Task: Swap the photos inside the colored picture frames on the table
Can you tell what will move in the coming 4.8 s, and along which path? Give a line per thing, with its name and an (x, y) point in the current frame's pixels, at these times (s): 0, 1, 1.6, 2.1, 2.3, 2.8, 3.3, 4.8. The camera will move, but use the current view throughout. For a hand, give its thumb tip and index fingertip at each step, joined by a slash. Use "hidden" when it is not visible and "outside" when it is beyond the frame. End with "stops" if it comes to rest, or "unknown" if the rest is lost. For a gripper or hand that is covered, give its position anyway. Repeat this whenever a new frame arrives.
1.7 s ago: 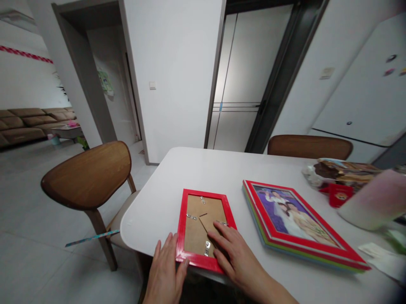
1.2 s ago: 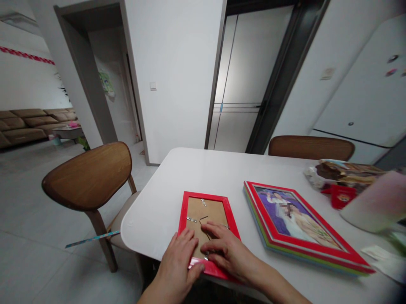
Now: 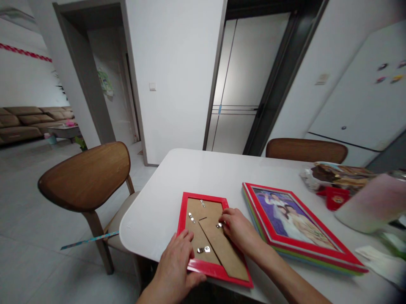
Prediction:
red picture frame for the red-dress couple photo: (210, 236) (209, 234) (215, 234) (214, 233) (217, 231) (214, 233) (216, 234) (217, 235)
brown frame backing board: (210, 234) (210, 230) (172, 227) (161, 228) (152, 227) stops
photo of couple in red dress and dark suit: hidden hidden (212, 230) (212, 230) (215, 225) (176, 219) (180, 225) (221, 232)
left hand: (200, 283)/(197, 261) (207, 278)/(203, 257) (161, 223)/(157, 211) (151, 224)/(149, 209) (201, 248)/(198, 220) (166, 228)/(162, 211) (160, 241)/(160, 228) (194, 247)/(191, 224)
right hand: (227, 225)/(220, 225) (217, 241)/(214, 224) (225, 228)/(222, 215) (237, 231)/(236, 212) (237, 224)/(239, 205) (236, 230)/(235, 212) (237, 233)/(233, 220) (237, 220)/(226, 207)

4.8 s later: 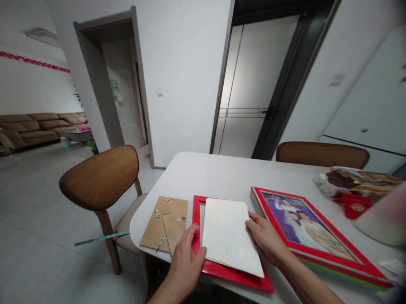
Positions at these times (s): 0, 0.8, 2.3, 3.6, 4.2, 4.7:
red picture frame for the red-dress couple photo: (226, 238) (226, 238) (221, 237) (219, 236) stops
brown frame backing board: (166, 226) (166, 225) (224, 232) (220, 231) (216, 232) (216, 234)
left hand: (202, 248)/(199, 226) (188, 262)/(188, 231) (223, 281)/(215, 251) (214, 287)/(208, 264) stops
right hand: (245, 224)/(233, 211) (227, 219)/(229, 210) (240, 250)/(232, 237) (219, 258)/(214, 259) (217, 249)/(205, 244) (199, 224)/(200, 232)

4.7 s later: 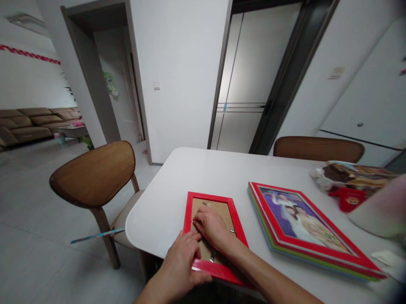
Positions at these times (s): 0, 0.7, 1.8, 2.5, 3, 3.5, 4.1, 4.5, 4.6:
red picture frame for the red-dress couple photo: (213, 236) (216, 235) (352, 209) (267, 190) (219, 168) (219, 168) (219, 168) (216, 182) (223, 195)
photo of couple in red dress and dark suit: hidden hidden (363, 207) (267, 188) (219, 168) (219, 168) (219, 168) (217, 180) (224, 193)
red picture frame with purple wedding photo: (302, 221) (302, 221) (302, 221) (252, 211) (213, 178) stops
stacked green and blue picture frames: (301, 241) (301, 241) (301, 241) (251, 222) (214, 197) stops
left hand: (210, 285)/(203, 261) (215, 294)/(206, 257) (307, 225)/(288, 204) unknown
right hand: (196, 220)/(197, 229) (208, 197)/(208, 200) (334, 207)/(328, 196) (276, 202)/(264, 200) (235, 174)/(237, 166) (236, 181)/(238, 152) (225, 174)/(220, 195) (217, 207)/(212, 199) (220, 219)/(217, 205)

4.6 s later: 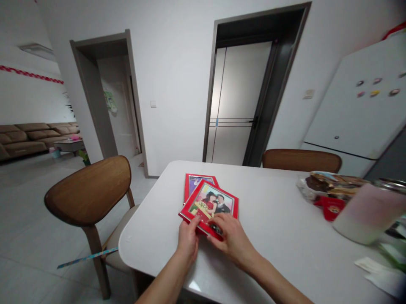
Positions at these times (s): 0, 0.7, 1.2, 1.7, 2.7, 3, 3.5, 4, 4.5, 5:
red picture frame for the red-dress couple photo: (211, 208) (214, 262) (214, 262) (212, 261) (211, 259) (211, 260) (214, 259) (215, 260) (225, 260) (226, 258)
brown frame backing board: hidden (214, 260) (214, 260) (211, 258) (209, 256) (209, 255) (213, 251) (161, 248) (158, 249) (154, 247)
photo of couple in red dress and dark suit: (211, 205) hidden hidden hidden hidden hidden hidden (215, 258) (224, 260) (202, 233)
left hand: (202, 214)/(201, 210) (250, 302)/(251, 301) (197, 264)/(192, 237) (188, 257)/(187, 233) (187, 256)/(187, 232) (187, 256)/(188, 232) (194, 252)/(190, 232) (152, 234)/(153, 240) (172, 248)/(169, 228) (201, 265)/(203, 239)
right hand: (211, 231)/(208, 218) (237, 254)/(229, 233) (235, 255)/(227, 244) (219, 234)/(214, 231) (208, 265)/(198, 255) (214, 284)/(207, 285) (220, 261)/(213, 244) (234, 245)/(233, 230) (243, 243)/(242, 223) (242, 239)/(243, 221)

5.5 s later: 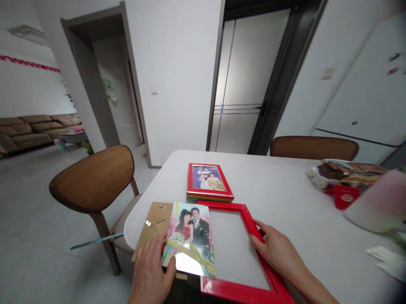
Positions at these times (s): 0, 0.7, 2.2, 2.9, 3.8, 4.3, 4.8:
brown frame backing board: (156, 232) (156, 232) (162, 236) (222, 243) (231, 243) stops
photo of couple in red dress and dark suit: (190, 237) (190, 235) (231, 241) (240, 223) hidden hidden hidden
left hand: (170, 256)/(168, 237) (190, 270)/(203, 237) (162, 273)/(169, 237) (210, 278)/(212, 257) outside/(221, 272) (226, 303)/(220, 273) (223, 303)/(218, 269)
right hand: (255, 233)/(252, 220) (203, 222)/(201, 214) (228, 228)/(226, 217) (244, 270)/(232, 246) (252, 239)/(243, 236) (255, 239)/(245, 237) (253, 240)/(248, 242)

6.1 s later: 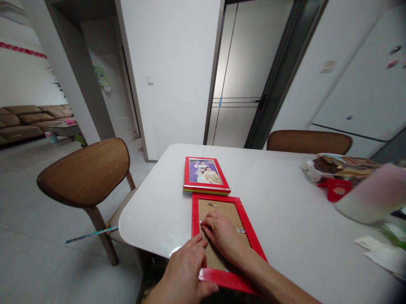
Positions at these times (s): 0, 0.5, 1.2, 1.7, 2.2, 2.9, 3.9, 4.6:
red picture frame for the red-dress couple photo: (225, 240) (225, 240) (224, 239) (273, 231) (296, 217) (298, 221) stops
brown frame backing board: (224, 237) (224, 238) (225, 237) (269, 227) hidden hidden hidden hidden
red picture frame with purple wedding photo: (206, 173) (206, 173) (206, 173) (206, 173) (206, 173) (206, 173) (237, 244) (214, 240)
left hand: (214, 295)/(210, 266) (213, 297)/(210, 267) (225, 271)/(223, 261) (294, 292)/(264, 253) (290, 250)/(277, 213) (219, 197)/(213, 191) (245, 294)/(256, 268) (214, 270)/(217, 250)
right hand: (203, 223)/(203, 232) (206, 220)/(202, 222) (229, 200)/(226, 202) (263, 237)/(249, 225) (316, 209)/(310, 203) (251, 195)/(247, 187) unknown

